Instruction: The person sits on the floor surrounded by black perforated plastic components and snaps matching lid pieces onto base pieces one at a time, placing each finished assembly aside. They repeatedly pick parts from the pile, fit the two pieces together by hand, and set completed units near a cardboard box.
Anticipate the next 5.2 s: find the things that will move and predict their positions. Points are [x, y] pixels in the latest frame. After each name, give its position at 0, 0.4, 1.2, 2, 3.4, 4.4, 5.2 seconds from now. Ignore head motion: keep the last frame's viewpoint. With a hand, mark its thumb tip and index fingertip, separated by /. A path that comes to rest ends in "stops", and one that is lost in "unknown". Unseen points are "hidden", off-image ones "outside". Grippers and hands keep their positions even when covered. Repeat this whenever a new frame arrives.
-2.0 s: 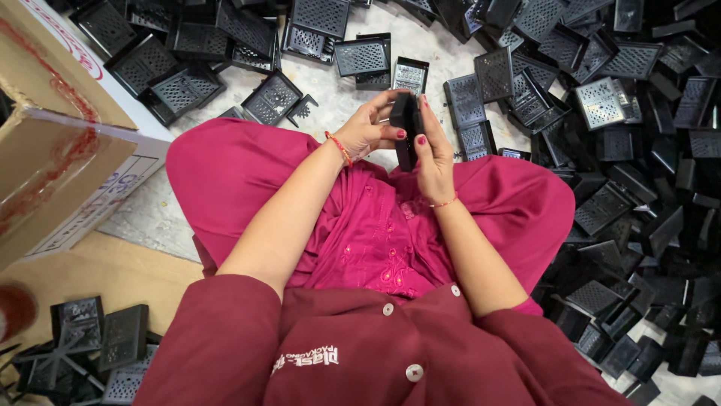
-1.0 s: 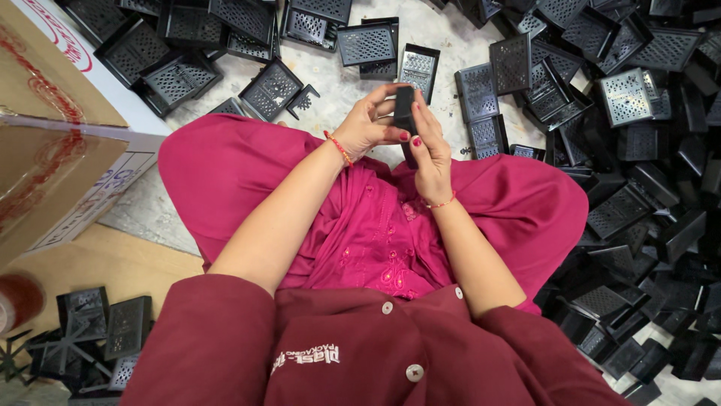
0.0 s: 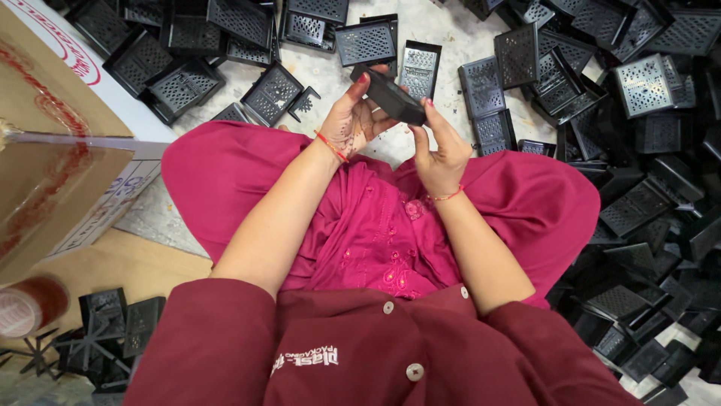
black perforated plastic case: [389, 96] [400, 100] outside hidden hidden hidden hidden
black perforated plastic base: [419, 70] [419, 70] [419, 79] [379, 100] [407, 132] [394, 123] [395, 101]
black perforated plastic lid: [365, 44] [365, 44] [365, 44] [365, 44] [419, 131] [401, 122] [396, 103]
left hand: [361, 76]/[383, 66] [379, 77]/[389, 79] outside [380, 57]/[378, 57] [405, 127]/[424, 89] [397, 122]/[401, 75] [383, 72]/[388, 75]
right hand: [414, 124]/[428, 99] [412, 121]/[424, 99] [408, 111]/[419, 90] [387, 130]/[384, 124] [414, 137]/[430, 89] [385, 159]/[412, 97] [411, 118]/[414, 101]

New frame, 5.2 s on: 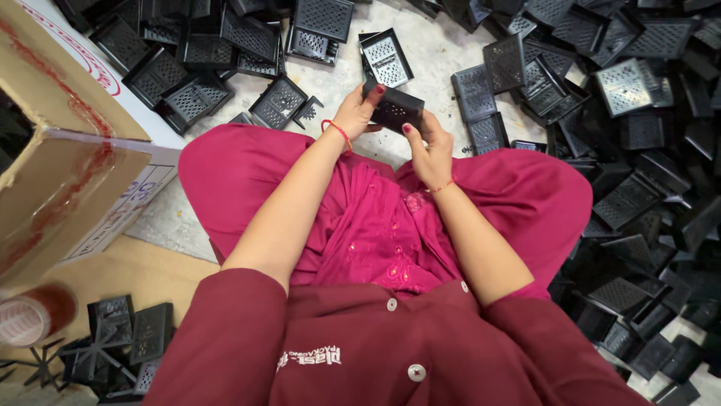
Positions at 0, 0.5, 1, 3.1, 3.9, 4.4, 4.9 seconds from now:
black perforated plastic base: [386, 60] [386, 60] [386, 60] [369, 102] [370, 102] [388, 100] [390, 102]
left hand: [381, 83]/[386, 87] [396, 103]/[388, 103] unknown
right hand: [408, 124]/[411, 108] [430, 99]/[413, 101] [389, 117]/[384, 110] [457, 17]/outside [430, 66]/[425, 54] [389, 109]/[402, 67] [416, 113]/[413, 81]

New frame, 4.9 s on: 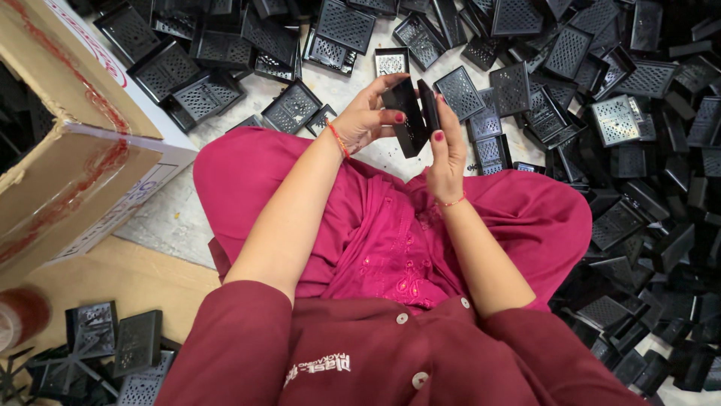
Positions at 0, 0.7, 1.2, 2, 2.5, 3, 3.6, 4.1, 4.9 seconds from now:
black perforated plastic base: [406, 117] [406, 127] [397, 106] [373, 86] hidden hidden hidden hidden hidden
black perforated plastic lid: [429, 112] [413, 127] [402, 105] [373, 86] hidden hidden hidden hidden hidden
black perforated plastic base: [392, 70] [392, 70] [392, 70] [392, 70] [392, 70] [392, 70] [410, 130] [388, 138] [404, 132]
black perforated plastic lid: [458, 94] [458, 94] [458, 94] [458, 94] [458, 94] [458, 94] [440, 103] [424, 116] [443, 136]
left hand: [402, 120]/[408, 80] [405, 131]/[411, 86] [394, 96]/[400, 67] [356, 85]/[341, 74] [7, 171]/outside [381, 137]/[372, 122] [381, 112]/[382, 88] [396, 118]/[379, 91] [405, 133]/[399, 98]
right hand: [431, 131]/[431, 100] [418, 140]/[417, 99] [400, 140]/[420, 105] [422, 163]/[426, 145] [432, 118]/[454, 82] [428, 117]/[462, 72] [439, 120]/[430, 100] [413, 139]/[429, 110] [429, 150]/[437, 118]

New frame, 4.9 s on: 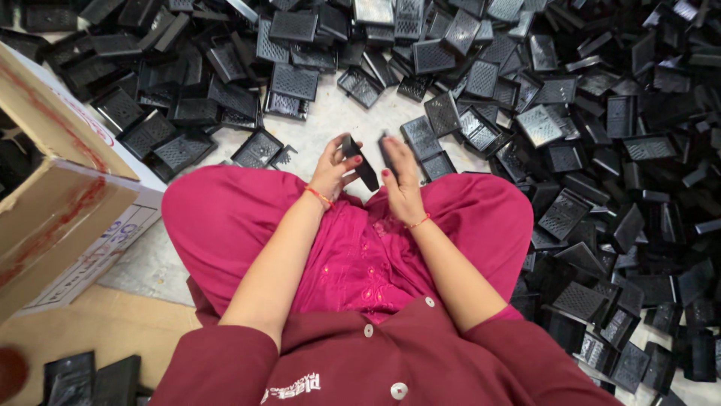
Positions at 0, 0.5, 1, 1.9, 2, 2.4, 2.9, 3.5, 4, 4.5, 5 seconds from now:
black perforated plastic base: [360, 162] [365, 168] [370, 172] [354, 156] [355, 158] [376, 183] [371, 176] outside hidden hidden hidden
black perforated plastic lid: [386, 156] [373, 168] [376, 172] [356, 156] [357, 158] [376, 183] [371, 176] outside hidden hidden hidden
large cardboard box: [62, 175] [62, 175] [62, 175] [62, 175] [62, 175] [62, 175] [62, 175] [62, 175] [2, 185] [94, 171] [193, 156]
left hand: [362, 163]/[354, 137] [367, 178]/[366, 144] [371, 185]/[369, 151] [341, 146]/[344, 136] [342, 143]/[346, 138] [378, 167]/[362, 168] [368, 172]/[355, 161] outside outside unknown
right hand: [382, 173]/[382, 144] [378, 184]/[373, 157] [380, 185]/[376, 158] [373, 180]/[377, 156] [371, 179]/[376, 157] [402, 151]/[386, 154] [400, 146]/[390, 162] [361, 160]/[357, 162] [351, 187]/[352, 183] [501, 150]/[500, 135] [510, 104]/[511, 106]

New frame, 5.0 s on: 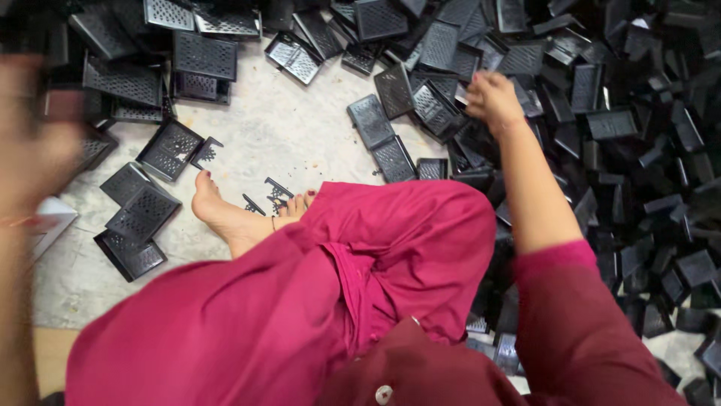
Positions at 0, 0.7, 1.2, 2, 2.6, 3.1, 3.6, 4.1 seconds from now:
black perforated plastic lid: hidden hidden [399, 95] [402, 86] [386, 123] [356, 124] [353, 125] [342, 135]
black perforated plastic base: hidden hidden [320, 97] [320, 97] [317, 109] [314, 118] [309, 137] [298, 138]
black perforated plastic base: hidden hidden hidden hidden [318, 104] [285, 119] stops
black perforated plastic base: hidden hidden [270, 117] [270, 117] [220, 129] [180, 131] stops
left hand: [120, 111]/[116, 81] [297, 193]/[305, 167] [311, 202]/[308, 164] [294, 163]/[284, 137] [299, 116]/[297, 99] [322, 105]/[319, 83] [333, 133]/[317, 95] [335, 142]/[323, 96]
right hand: [471, 69]/[473, 69] [484, 57]/[498, 33] [400, 100]/[399, 95] [393, 85]/[392, 82] [387, 127]/[376, 112] [357, 131]/[356, 110] [355, 139]/[355, 104] [354, 149]/[346, 118]

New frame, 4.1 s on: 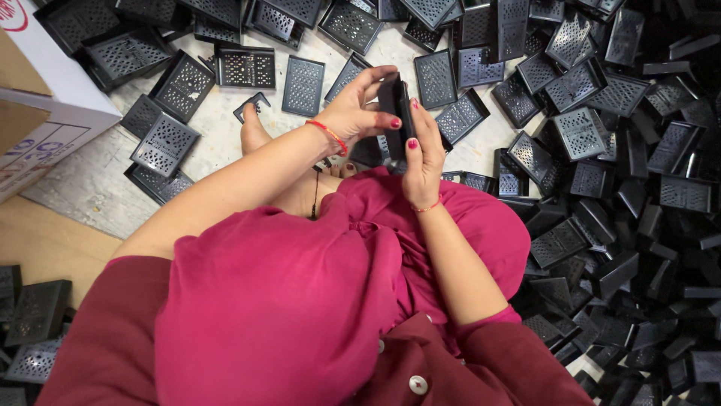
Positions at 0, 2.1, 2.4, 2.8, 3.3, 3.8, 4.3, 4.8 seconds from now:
black perforated plastic lid: [435, 79] [435, 79] [432, 75] [457, 99] [440, 119] [371, 143] [392, 133] [392, 135]
black perforated plastic base: [350, 82] [350, 82] [350, 82] [350, 82] [386, 112] [363, 133] [376, 128] [384, 130]
left hand: [394, 125]/[395, 73] outside [223, 28]/outside [335, 119]/[335, 112] [357, 93]/[371, 85] [371, 89]/[380, 112] [378, 121]/[361, 65] [382, 132]/[388, 85]
right hand: [412, 139]/[414, 104] [431, 88]/[458, 68] [426, 103]/[465, 72] [445, 112]/[444, 103] [420, 131]/[410, 119] [354, 154]/[390, 101] [383, 137]/[400, 97] [393, 138]/[400, 98]

